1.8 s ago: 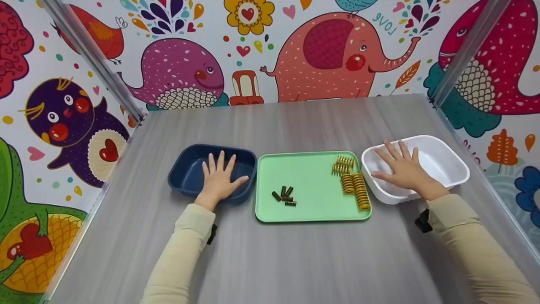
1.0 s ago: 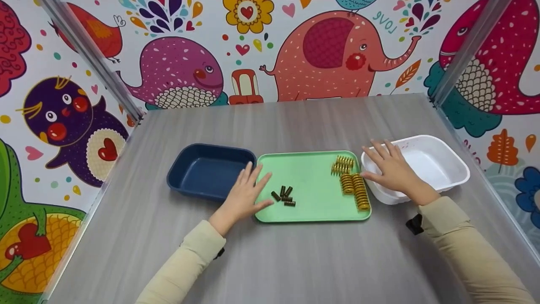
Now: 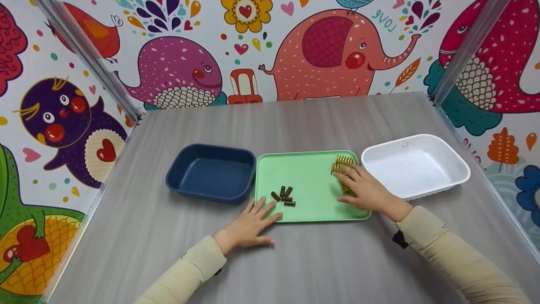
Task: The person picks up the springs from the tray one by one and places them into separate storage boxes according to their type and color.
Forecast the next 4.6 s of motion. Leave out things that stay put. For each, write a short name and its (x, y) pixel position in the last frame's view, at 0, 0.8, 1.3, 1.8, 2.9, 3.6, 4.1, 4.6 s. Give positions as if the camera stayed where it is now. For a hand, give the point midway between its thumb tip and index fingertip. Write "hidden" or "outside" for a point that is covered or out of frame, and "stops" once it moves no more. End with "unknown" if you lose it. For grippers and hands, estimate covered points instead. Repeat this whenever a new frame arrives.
yellow coil spring: (346, 187) (345, 185) (344, 185) (340, 186) (342, 184) (360, 170) (374, 164) (386, 155)
left hand: (278, 232) (274, 235) (275, 235) (274, 235) (270, 239) stops
right hand: (335, 190) (338, 185) (342, 186) (339, 188) (337, 187) (356, 174) (371, 167) (382, 159)

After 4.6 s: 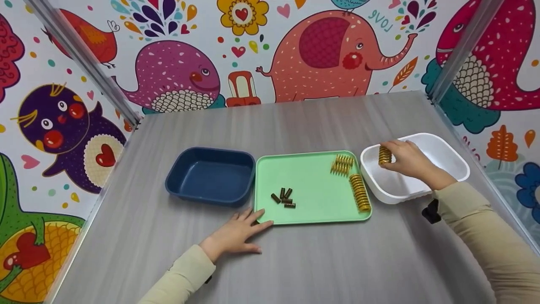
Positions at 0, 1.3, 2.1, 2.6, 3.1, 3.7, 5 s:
yellow coil spring: (385, 155) (393, 155) (388, 167) (389, 167) stops
right hand: (381, 159) (394, 159) (387, 172) (388, 172) (389, 166) (366, 157) (338, 169)

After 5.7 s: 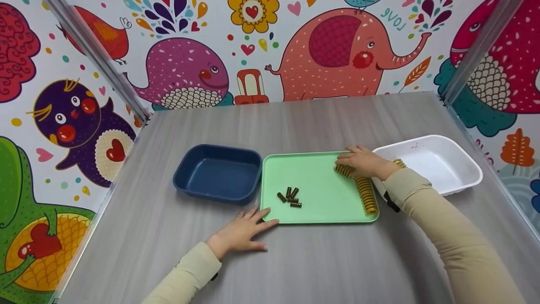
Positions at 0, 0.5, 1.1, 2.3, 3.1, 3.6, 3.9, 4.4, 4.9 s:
yellow coil spring: (343, 171) (340, 175) (340, 176) (343, 164) (370, 154) (389, 159) (393, 168) (394, 175) (393, 176)
right hand: (343, 174) (337, 180) (338, 181) (341, 170) (368, 161) (387, 165) (393, 176) (395, 181) (396, 180)

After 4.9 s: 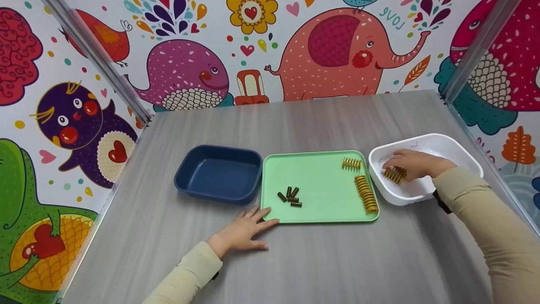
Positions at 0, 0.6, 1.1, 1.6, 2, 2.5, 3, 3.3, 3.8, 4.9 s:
yellow coil spring: (362, 184) (362, 184) (362, 184) (362, 184) (362, 184) (356, 184) (355, 186) (355, 186) (354, 178) (386, 157)
right hand: (396, 178) (391, 169) (372, 173) (360, 185) (360, 186) (355, 189) (357, 192) (357, 192) (354, 184) (383, 166)

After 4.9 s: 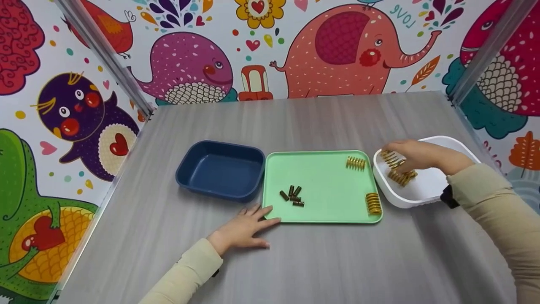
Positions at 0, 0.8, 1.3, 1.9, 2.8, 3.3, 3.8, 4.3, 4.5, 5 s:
yellow coil spring: (391, 159) (423, 162) (422, 171) stops
right hand: (388, 167) (420, 170) (419, 178) (421, 179) (421, 171) (406, 162) (382, 164) (366, 183) (366, 192) (367, 201)

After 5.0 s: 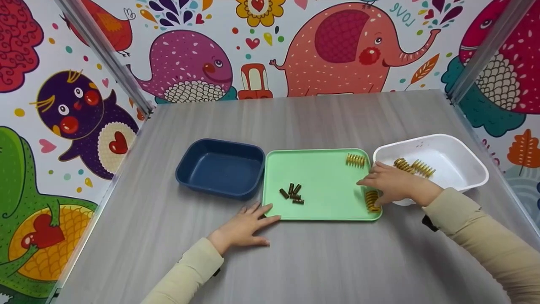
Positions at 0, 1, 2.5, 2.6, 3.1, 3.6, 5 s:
yellow coil spring: (371, 200) (369, 205) (347, 198) (345, 198) (341, 196) (342, 193) (418, 137)
right hand: (366, 198) (361, 215) (344, 203) (341, 203) (336, 203) (335, 199) (412, 138)

